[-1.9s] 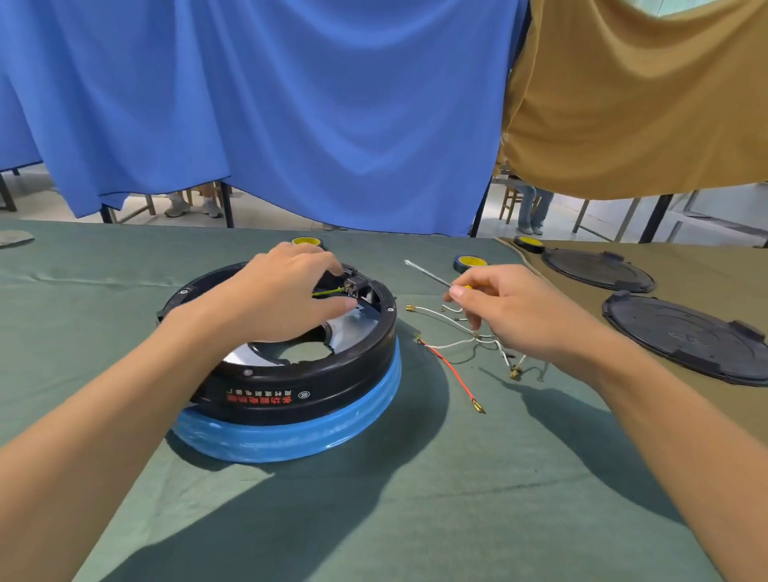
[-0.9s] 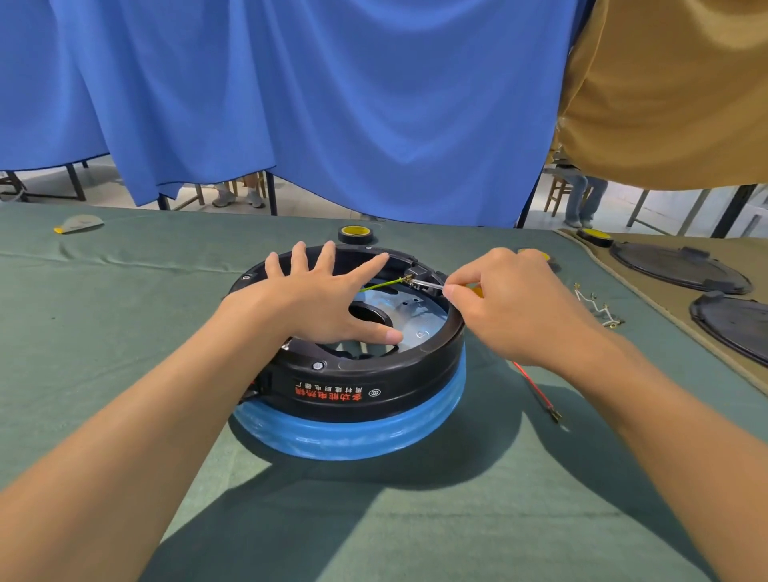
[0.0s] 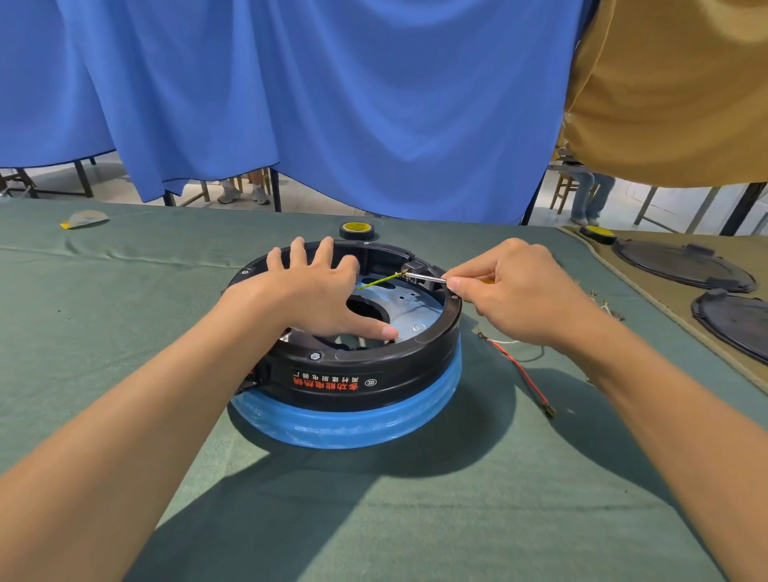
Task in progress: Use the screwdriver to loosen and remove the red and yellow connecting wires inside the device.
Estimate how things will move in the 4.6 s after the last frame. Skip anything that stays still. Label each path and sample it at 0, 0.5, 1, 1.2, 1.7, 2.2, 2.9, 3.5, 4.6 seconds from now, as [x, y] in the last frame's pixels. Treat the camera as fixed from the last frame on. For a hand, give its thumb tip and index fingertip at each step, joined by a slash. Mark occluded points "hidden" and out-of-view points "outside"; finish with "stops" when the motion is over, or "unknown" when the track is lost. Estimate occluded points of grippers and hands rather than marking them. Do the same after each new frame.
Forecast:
yellow-handled screwdriver: [468, 282] [470, 286] [462, 284] [465, 284] [469, 285] [473, 281] [467, 283] [467, 283] [485, 263]
left hand: [402, 331]/[367, 265] [408, 331]/[418, 253] [402, 327]/[420, 253] [401, 324]/[418, 258] [398, 326]/[419, 259] [401, 323]/[422, 256] [398, 323]/[416, 256] [398, 322]/[418, 256] [360, 337]/[330, 330]
right hand: [461, 274]/[468, 285] [454, 273]/[473, 309] [449, 274]/[478, 307] [451, 275]/[484, 302] [454, 275]/[485, 305] [458, 275]/[475, 296] [454, 274]/[485, 305] [454, 273]/[477, 301] [462, 251]/[443, 264]

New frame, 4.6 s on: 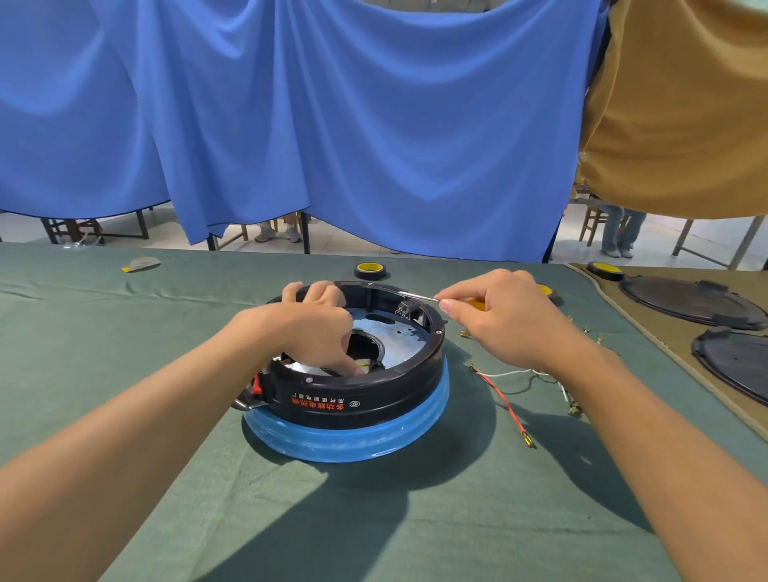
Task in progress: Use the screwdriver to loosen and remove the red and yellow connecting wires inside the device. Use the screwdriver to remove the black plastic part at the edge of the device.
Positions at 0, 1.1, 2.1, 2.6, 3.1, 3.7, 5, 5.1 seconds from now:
round black and blue electric cooker base: [346, 370] [346, 370] [323, 348] [315, 342] stops
yellow-handled screwdriver: [466, 304] [543, 264] [485, 342] [446, 361] [435, 367] [436, 362] [455, 358] [447, 358]
left hand: [359, 368]/[333, 361] [543, 404]/[526, 401] [376, 372]/[324, 366] [386, 331]/[354, 358] [386, 328]/[353, 358] [386, 329]/[352, 358] [390, 337]/[352, 358] [390, 336]/[351, 358]
right hand: [444, 293]/[430, 304] [522, 249]/[520, 272] [469, 329]/[470, 349] [438, 343]/[445, 368] [429, 348]/[429, 375] [429, 343]/[442, 374] [442, 339]/[453, 364] [435, 340]/[448, 364]

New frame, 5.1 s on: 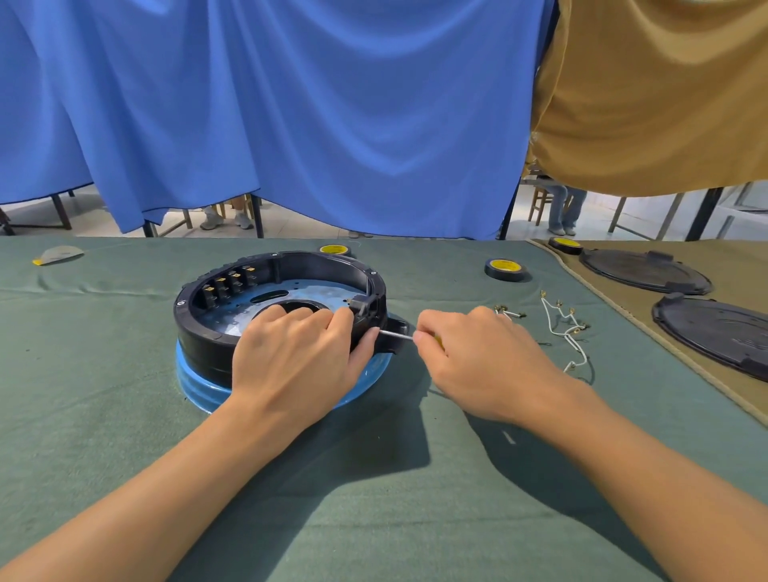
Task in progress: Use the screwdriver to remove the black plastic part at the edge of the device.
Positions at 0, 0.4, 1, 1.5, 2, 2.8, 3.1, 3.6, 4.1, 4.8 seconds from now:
yellow-handled screwdriver: [432, 341] [406, 359] [395, 365] [398, 342] [421, 330] [411, 330] [411, 332] [459, 305] [499, 280] [490, 300]
black plastic power socket: [362, 306] [362, 306] [362, 306] [362, 306] hidden hidden hidden [415, 265] [477, 287] [459, 318]
left hand: [367, 321]/[325, 349] [358, 315]/[322, 352] [356, 315]/[322, 353] [357, 315]/[322, 352] [337, 280]/[307, 316] [315, 306]/[299, 302] [309, 300]/[306, 299] [404, 248]/[401, 255] [423, 308]/[411, 309] [412, 312]/[397, 326]
right hand: [417, 322]/[433, 348] [398, 332]/[412, 364] [399, 364]/[389, 371] [405, 325]/[394, 360] [428, 317]/[418, 350] [414, 316]/[408, 351] [414, 314]/[408, 352] [427, 272]/[423, 294] [457, 295]/[471, 293] [454, 319]/[470, 323]

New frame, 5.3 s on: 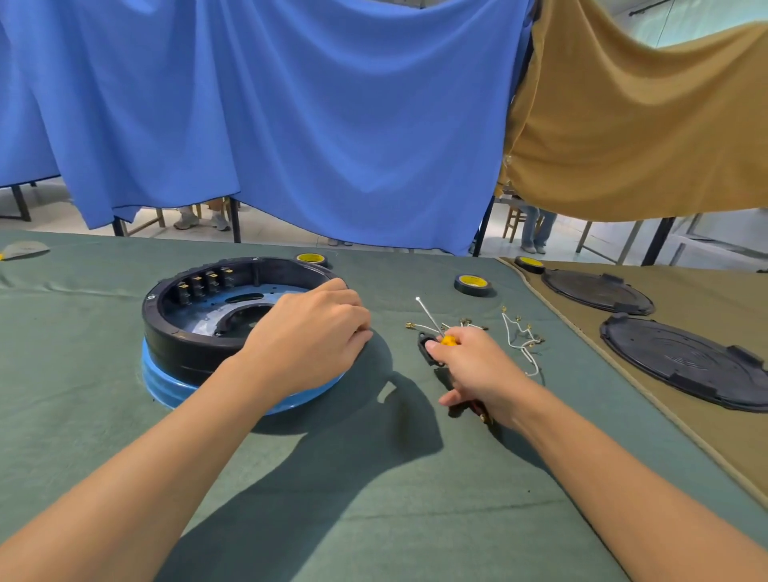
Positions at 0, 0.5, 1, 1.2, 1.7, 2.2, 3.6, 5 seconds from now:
round black and blue electric cooker base: [245, 334] [246, 335] [252, 337] [253, 335] [274, 344] [280, 385] [314, 413] [284, 374]
yellow-handled screwdriver: [446, 338] [443, 347] [449, 314] [395, 326] [360, 325] [383, 336] [255, 370] [384, 319]
black plastic power socket: [430, 347] [423, 360] [420, 376] stops
left hand: [372, 321]/[358, 335] [373, 321]/[359, 333] [291, 316]/[274, 325] [270, 326]/[237, 355] [192, 289]/[188, 285] [165, 318]/[183, 299] [182, 314]/[216, 307] [163, 318]/[182, 300]
right hand: [426, 341]/[443, 354] [420, 358]/[426, 361] [419, 316]/[419, 326] [356, 317]/[377, 345] [310, 327]/[354, 342] [317, 353]/[402, 364] [228, 368]/[251, 380] [348, 326]/[371, 316]

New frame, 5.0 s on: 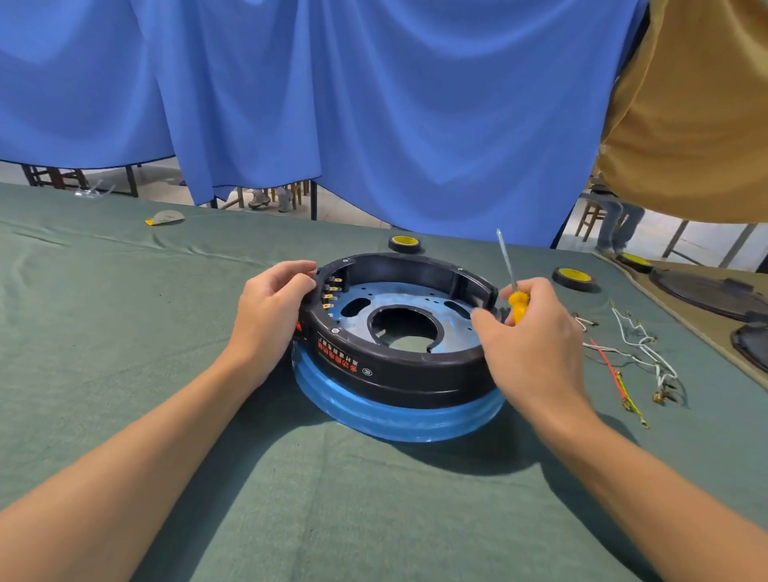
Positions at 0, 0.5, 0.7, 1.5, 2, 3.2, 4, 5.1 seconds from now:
round black and blue electric cooker base: [400, 344] [402, 331] [404, 332] [412, 328] [405, 330] [403, 327] [409, 328] [409, 328]
yellow-handled screwdriver: [517, 299] [508, 270] [404, 378] [393, 385] [406, 357] [413, 357] [423, 344] [571, 380]
red and black rocker switch: hidden [327, 334] [327, 334] [327, 334] [327, 334] [311, 332] [227, 458] [507, 408]
left hand: [306, 281]/[321, 266] [321, 279]/[324, 257] [323, 278]/[327, 259] [317, 279]/[334, 287] [319, 279]/[330, 285] [321, 277]/[332, 262] [268, 326]/[272, 377] [481, 292]/[530, 361]
right hand: [479, 303]/[502, 295] [498, 269]/[496, 258] [396, 386]/[386, 365] [394, 428]/[362, 363] [403, 351]/[370, 352] [409, 350]/[377, 327] [419, 338]/[398, 328] [523, 389]/[519, 373]

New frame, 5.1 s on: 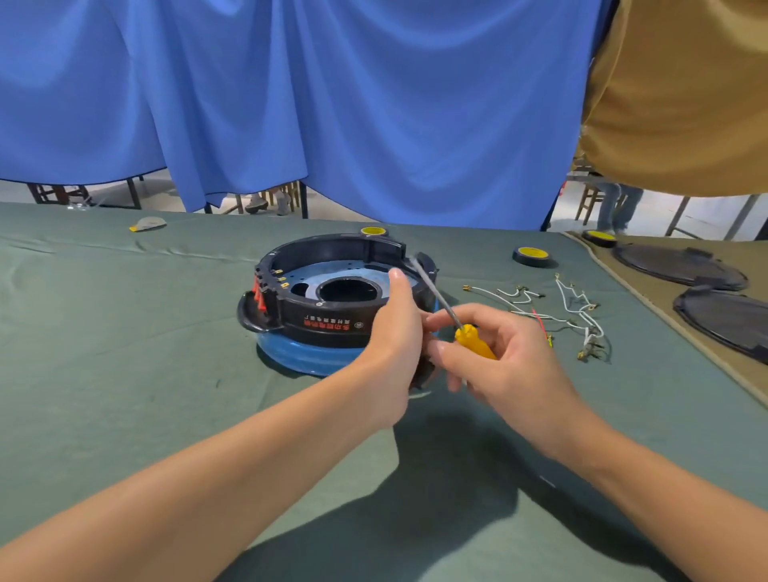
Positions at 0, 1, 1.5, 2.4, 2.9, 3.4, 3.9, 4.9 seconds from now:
round black and blue electric cooker base: [342, 304] [342, 304] [342, 304] [342, 304] [349, 306] [352, 320] stops
yellow-handled screwdriver: [466, 335] [526, 326] [522, 318] [541, 331] [414, 270] [338, 271] [334, 273] [326, 277]
red and black rocker switch: [422, 366] [489, 319] [485, 328] [500, 362] [500, 362] hidden hidden hidden
left hand: [399, 266]/[443, 324] [478, 311]/[486, 302] [472, 323]/[482, 310] [338, 287]/[344, 293] [286, 280]/[291, 266] [260, 268]/[279, 263] [262, 270]/[277, 260] [263, 275]/[270, 260]
right hand: [426, 346]/[421, 332] [499, 318]/[487, 321] [491, 319]/[489, 323] [496, 325]/[519, 341] [395, 267]/[388, 276] [323, 262]/[315, 281] [324, 263]/[311, 284] [323, 265]/[308, 288]

